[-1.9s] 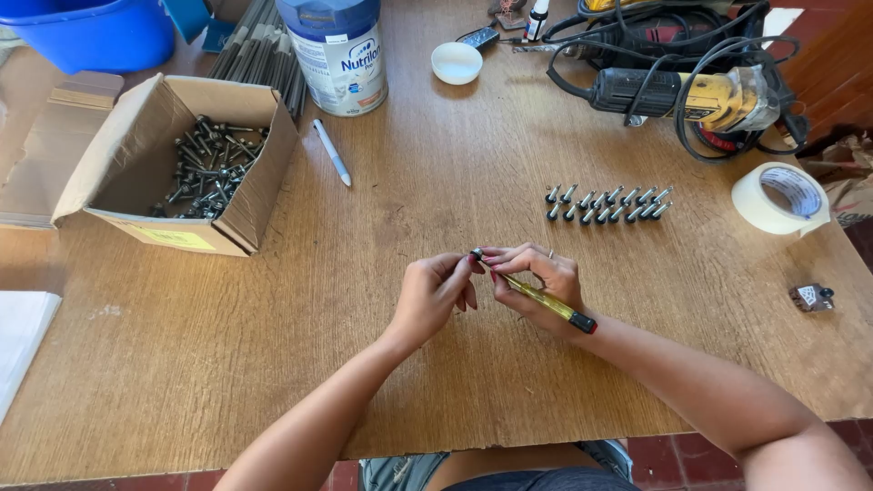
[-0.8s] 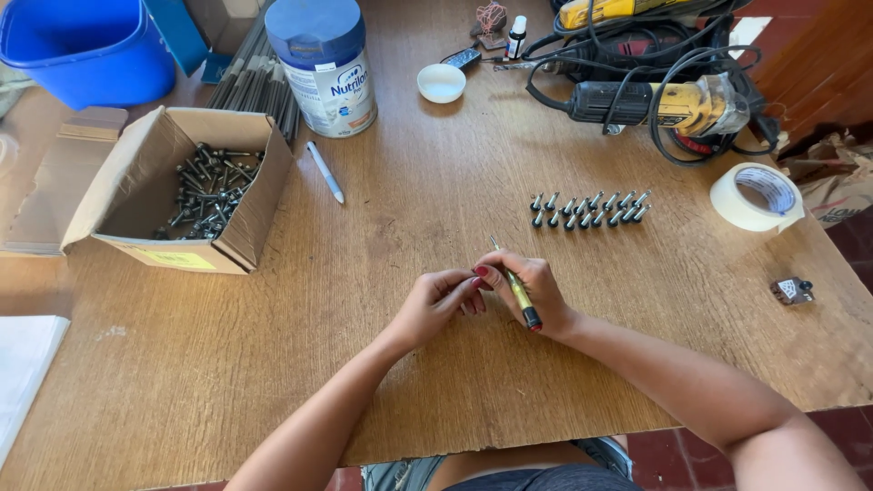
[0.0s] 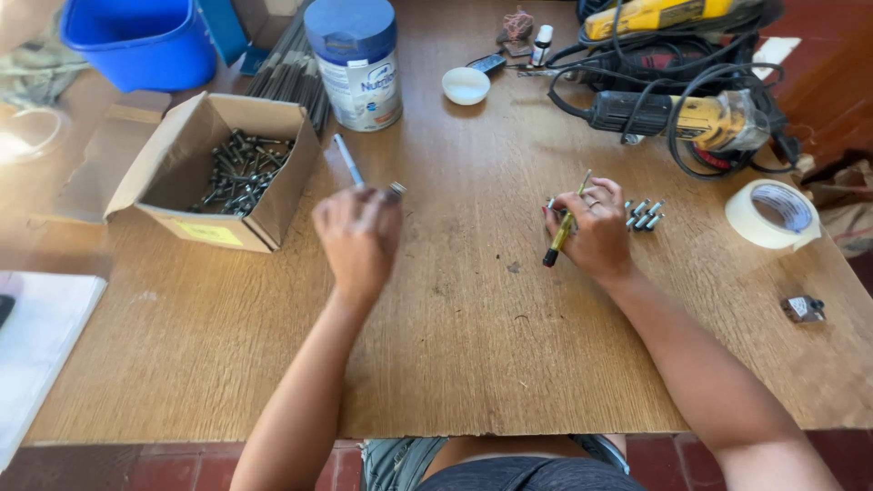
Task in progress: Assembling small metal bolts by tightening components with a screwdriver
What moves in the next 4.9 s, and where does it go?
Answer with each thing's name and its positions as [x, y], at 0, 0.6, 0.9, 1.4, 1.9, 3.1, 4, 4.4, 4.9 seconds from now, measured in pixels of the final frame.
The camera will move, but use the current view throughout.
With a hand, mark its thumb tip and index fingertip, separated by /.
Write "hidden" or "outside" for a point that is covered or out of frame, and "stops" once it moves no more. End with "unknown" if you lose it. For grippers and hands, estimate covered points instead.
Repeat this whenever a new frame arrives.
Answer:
yellow screwdriver with black cap: [565, 225] [560, 227] [538, 244] [521, 309] [532, 317] [543, 298] stops
left hand: [395, 207]/[389, 197] [291, 179]/[271, 165] [482, 258]/[484, 253] [488, 260]/[498, 253] [478, 257]/[481, 240] [489, 264]/[493, 265] stops
right hand: [550, 208]/[560, 209] [549, 214]/[548, 212] [519, 232]/[515, 230] [490, 302]/[490, 306] [504, 292]/[490, 271] [498, 268]/[495, 259] [490, 269]/[498, 275] stops

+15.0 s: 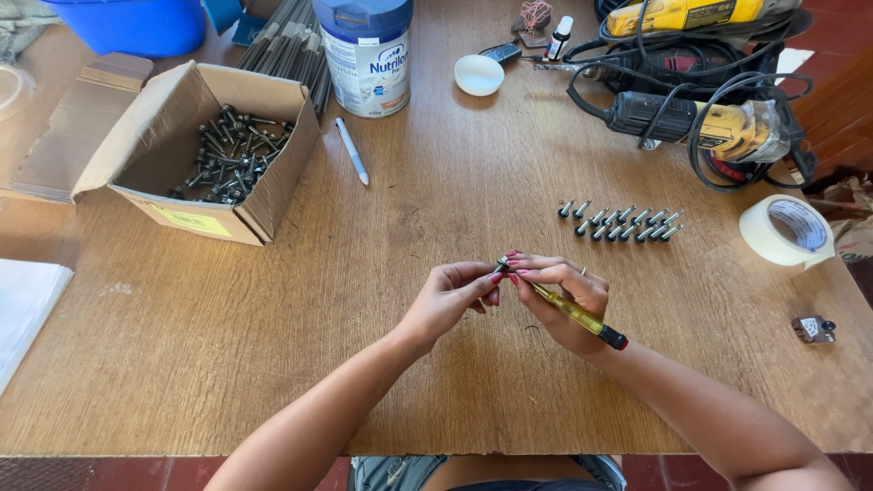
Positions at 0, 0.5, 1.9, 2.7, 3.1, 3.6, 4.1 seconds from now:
yellow screwdriver with black cap: [572, 311] [571, 312] [567, 313] [582, 265] [541, 299] stops
metal bolt with black washer: [499, 269] [499, 267] [500, 268] [492, 255] [487, 253] [494, 260] [494, 256]
left hand: [497, 277]/[505, 269] [499, 277]/[506, 267] [499, 274]/[505, 262] [490, 262]/[495, 251] [486, 257]/[496, 249] [497, 267]/[505, 259] [495, 261]/[504, 256]
right hand: [506, 276]/[517, 277] [503, 278]/[514, 280] [503, 278]/[511, 279] [539, 241]/[521, 243] [503, 270]/[488, 272] [493, 282]/[487, 282] [496, 276]/[483, 276]

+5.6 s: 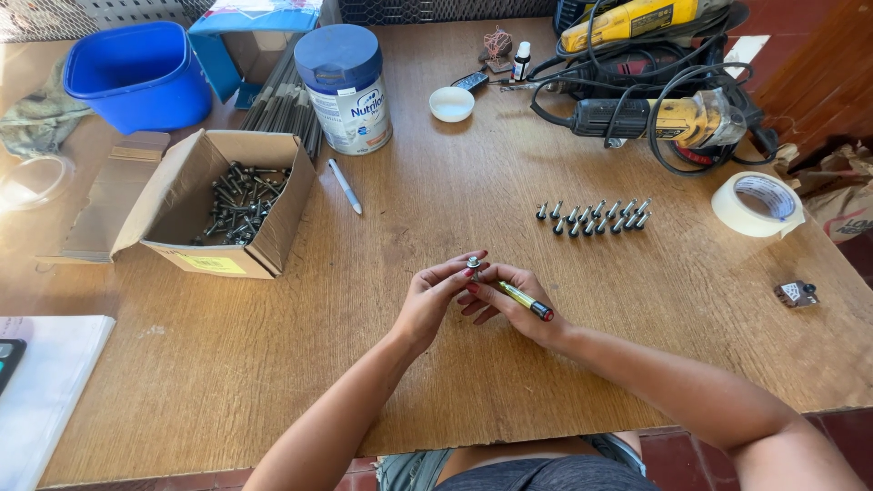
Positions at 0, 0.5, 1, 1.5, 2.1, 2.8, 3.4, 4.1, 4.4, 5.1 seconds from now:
yellow screwdriver with black cap: [517, 295] [517, 295] [511, 306] [508, 363] [507, 360] [539, 367] [572, 353] [556, 313] [551, 321] [573, 315]
metal bolt with black washer: [473, 267] [472, 267] [459, 254] [396, 212] hidden hidden hidden hidden hidden hidden
metal bolt with black washer: [542, 211] [542, 211] [542, 211] [542, 211] [542, 211] [542, 211] [535, 213] [500, 287] [503, 297] [496, 312]
left hand: [471, 270]/[483, 263] [481, 274]/[479, 264] [471, 261]/[468, 250] [410, 221]/[405, 210] [223, 201]/[222, 195] [471, 197]/[464, 177] [529, 212]/[531, 210] [489, 293]/[481, 295] [497, 306]/[496, 293] [496, 306]/[503, 304]
right hand: [469, 286]/[468, 289] [469, 288]/[474, 290] [466, 302]/[470, 296] [462, 356]/[457, 344] [463, 354]/[460, 342] [492, 358]/[493, 339] [527, 337]/[529, 317] [513, 290]/[511, 265] [514, 299]/[506, 281] [539, 293]/[535, 259]

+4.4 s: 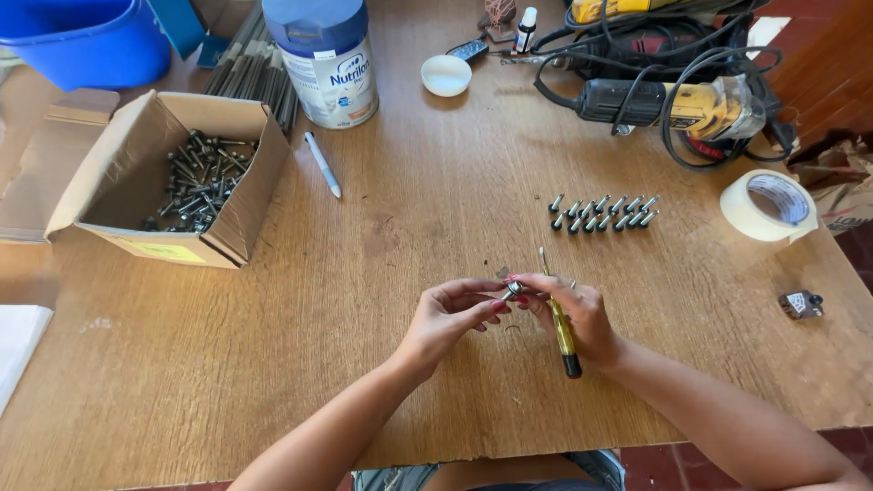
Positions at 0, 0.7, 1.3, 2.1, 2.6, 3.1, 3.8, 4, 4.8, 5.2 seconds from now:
yellow screwdriver with black cap: [559, 322] [584, 317] [572, 336] [574, 346] [576, 348] [570, 352] [580, 351] stops
metal bolt with black washer: [509, 293] [501, 308] [496, 310] [494, 315] [494, 315] [494, 317] [497, 316] [498, 316] [501, 308] [501, 307]
left hand: [504, 304]/[501, 289] [502, 303]/[508, 300] [499, 306]/[506, 302] [500, 309]/[507, 311] stops
right hand: [520, 296]/[513, 277] [549, 292]/[545, 255] [513, 315]/[522, 306] [522, 323]/[527, 325] [521, 324]/[525, 327] [515, 324]/[518, 322] [519, 325]/[524, 327] [516, 323]/[521, 325] stops

